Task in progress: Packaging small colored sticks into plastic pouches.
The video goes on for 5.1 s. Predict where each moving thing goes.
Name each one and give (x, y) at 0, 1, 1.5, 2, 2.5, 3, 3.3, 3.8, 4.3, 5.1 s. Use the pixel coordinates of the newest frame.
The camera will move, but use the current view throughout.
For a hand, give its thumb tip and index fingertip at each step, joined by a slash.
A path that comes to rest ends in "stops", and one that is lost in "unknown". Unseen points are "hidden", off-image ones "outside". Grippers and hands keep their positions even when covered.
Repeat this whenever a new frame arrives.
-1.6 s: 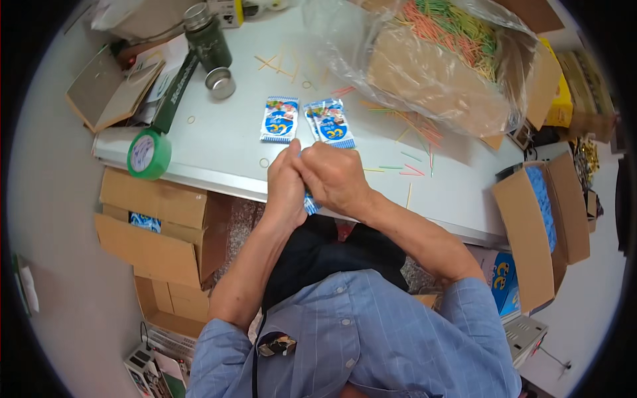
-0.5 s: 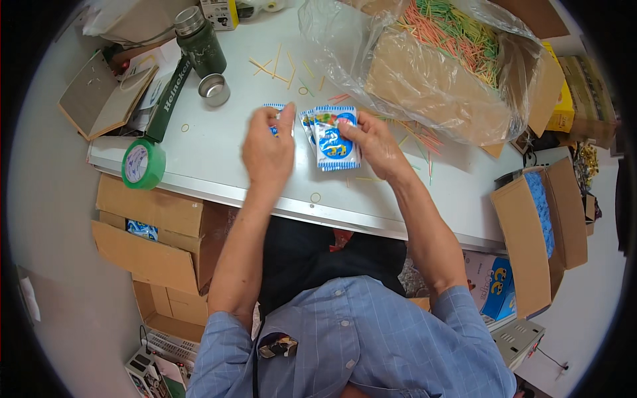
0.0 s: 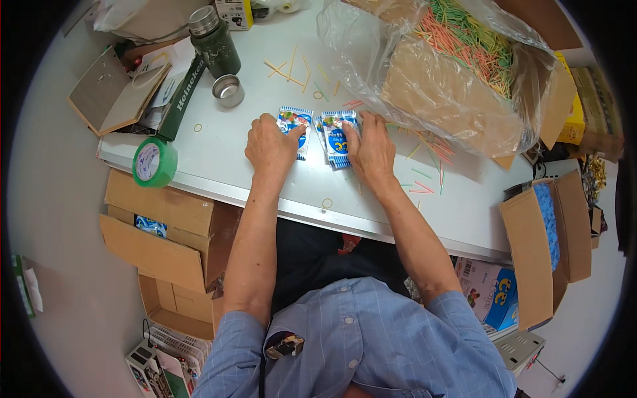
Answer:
blue and white plastic pouch: (294, 132) (301, 150) (298, 174) (320, 189) (315, 175) (321, 176) (323, 179) (327, 184) (331, 189) (340, 133)
left hand: (301, 130)/(275, 131) (309, 147)/(291, 141) (284, 150)/(290, 166) (300, 155)/(312, 174) (299, 137)/(307, 157) (310, 144)/(315, 160) (325, 148)/(322, 166) (310, 145)/(314, 164) (313, 158)/(319, 174) (337, 143)/(320, 137)
right hand: (348, 125)/(362, 116) (319, 122)/(313, 136) (302, 160)/(308, 164) (311, 167)/(320, 170) (325, 156)/(321, 158) (323, 152)/(327, 162) (332, 148)/(328, 159) (325, 158)/(326, 166) (340, 155)/(336, 169) (362, 109)/(363, 118)

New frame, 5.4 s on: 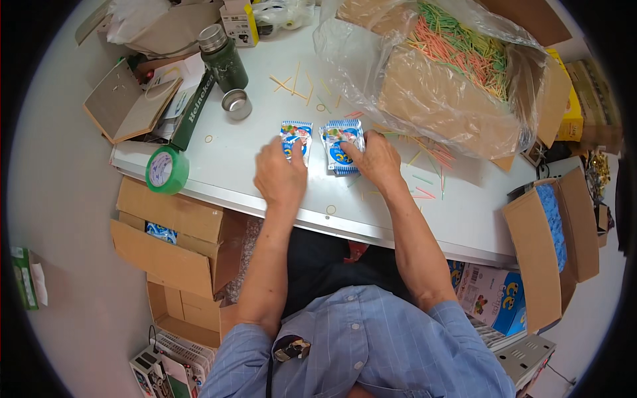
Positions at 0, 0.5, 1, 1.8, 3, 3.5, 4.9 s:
blue and white plastic pouch: (342, 145) (339, 146) (304, 131) stops
blue and white plastic pouch: (295, 142) (279, 142) (242, 151) (254, 155) (293, 181) (322, 206) (305, 152)
stack of blue and white pouches: (341, 149) (339, 150) (304, 137) (310, 135) stops
left hand: (300, 145)/(281, 142) (289, 151)/(263, 130) (254, 158)/(222, 140) (262, 164)/(238, 140) (290, 174)/(295, 179) (306, 191)/(308, 193) (287, 126)/(288, 137)
right hand: (344, 145)/(365, 144) (336, 153)/(359, 147) (305, 141)/(329, 131) (289, 171)/(296, 159) (304, 183)/(305, 178) (318, 181)/(316, 182) (312, 138)/(308, 142)

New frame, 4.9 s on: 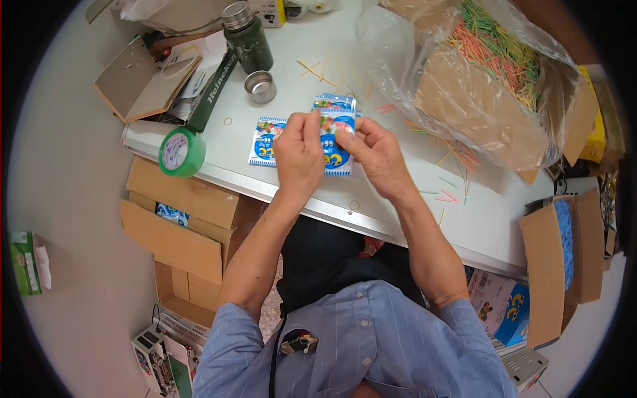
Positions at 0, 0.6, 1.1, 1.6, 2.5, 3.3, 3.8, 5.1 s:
blue and white plastic pouch: (335, 143) (335, 122) (337, 121) (337, 121) (337, 121) (337, 121) (337, 121) hidden
blue and white plastic pouch: (267, 142) (274, 139) (290, 155) (322, 180) (341, 197) (340, 190) (339, 177) (334, 122)
left hand: (318, 114)/(317, 126) (281, 133)/(258, 134) (294, 145)/(271, 141) (300, 152)/(305, 162) (322, 159)/(330, 179) (324, 161)/(329, 181) (327, 143)/(335, 157) (276, 133)/(257, 138)
right hand: (344, 129)/(339, 133) (346, 117)/(360, 107) (323, 141)/(318, 136) (333, 153)/(332, 161) (340, 176)/(338, 179) (339, 165)/(335, 165) (340, 148)/(336, 152) (355, 92)/(365, 88)

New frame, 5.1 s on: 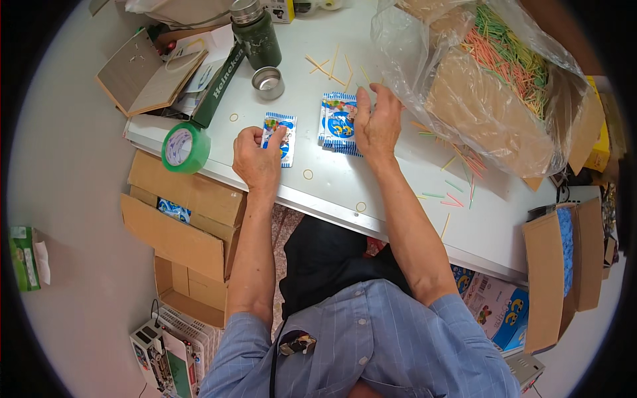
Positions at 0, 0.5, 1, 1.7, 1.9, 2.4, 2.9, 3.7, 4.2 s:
blue and white plastic pouch: (279, 139) (291, 163) (312, 170) (339, 188) (344, 192) (372, 207) (434, 186) (458, 195) (449, 205)
left hand: (281, 131)/(261, 136) (292, 152)/(279, 152) (302, 166)/(297, 159) (317, 169)/(325, 178) (323, 173)/(332, 181) (357, 177)/(362, 182) (431, 149)/(429, 164) (461, 168)/(446, 178) (446, 159)/(437, 167)
right hand: (363, 92)/(373, 88) (304, 145)/(302, 141) (325, 151)/(319, 159) (353, 171)/(352, 163) (357, 173)/(360, 170) (377, 182)/(377, 181) (452, 170)/(443, 170) (472, 182)/(463, 175) (462, 178)/(455, 177)

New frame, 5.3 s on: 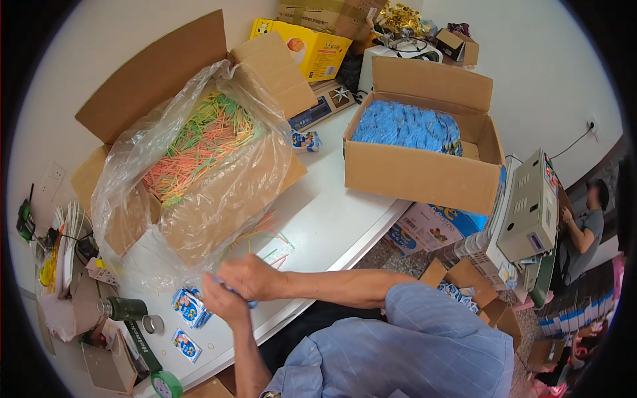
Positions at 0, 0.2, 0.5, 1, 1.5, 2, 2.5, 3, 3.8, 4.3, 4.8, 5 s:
blue and white plastic pouch: (235, 292) (238, 294) (236, 302) (229, 308) (216, 317) (188, 309) stops
blue and white plastic pouch: (186, 345) (186, 345) (186, 345) (186, 345) (186, 345) (186, 345) (186, 345) (186, 343) (218, 353) (232, 346) (234, 330) (231, 323)
left hand: (214, 276)/(223, 278) (209, 279)/(216, 276) (206, 292)/(218, 292) (206, 297)/(221, 302) (197, 307)/(208, 308) (181, 308)/(184, 309) (177, 331)/(173, 339) (189, 341)/(183, 349) (207, 351)/(216, 348) (214, 338)/(227, 338) (221, 326)/(234, 330) (208, 325)/(224, 328)
right hand: (224, 282)/(227, 279) (222, 281)/(227, 280) (217, 286)/(222, 287) (213, 295)/(221, 295) (205, 308)/(218, 311) (175, 285)/(189, 292) (188, 296)/(191, 287) (213, 347)/(213, 341) (208, 337)/(216, 339) (223, 339)/(225, 335) (225, 320)/(228, 319) (222, 306)/(227, 308)

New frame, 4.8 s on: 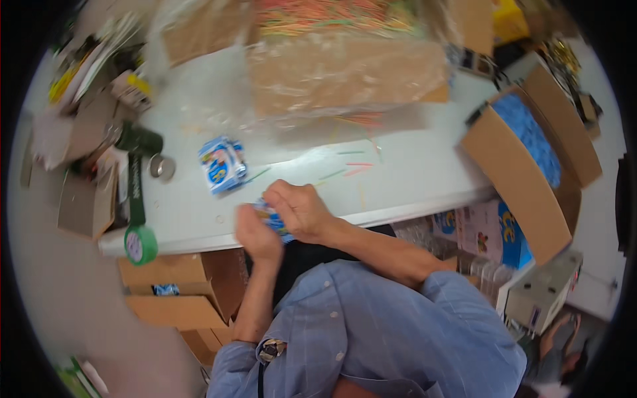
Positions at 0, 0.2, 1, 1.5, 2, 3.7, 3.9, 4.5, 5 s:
blue and white plastic pouch: (273, 219) (273, 209) (283, 203) (302, 204) (298, 203) (245, 190) (214, 168) (225, 163) (234, 178)
left hand: (254, 205)/(265, 216) (239, 197)/(255, 209) (246, 182)/(259, 171) (260, 175)/(275, 189) (268, 177)/(279, 190) (217, 169)/(235, 180) (189, 154)/(206, 171) (228, 165)/(219, 171) (236, 180)/(220, 177)
right hand: (268, 201)/(270, 201) (273, 182)/(275, 187) (274, 182)/(274, 182) (281, 181)/(288, 185) (290, 170)/(288, 175) (246, 160)/(251, 172) (224, 173)/(231, 169) (233, 150)/(260, 156) (225, 175)/(235, 156)

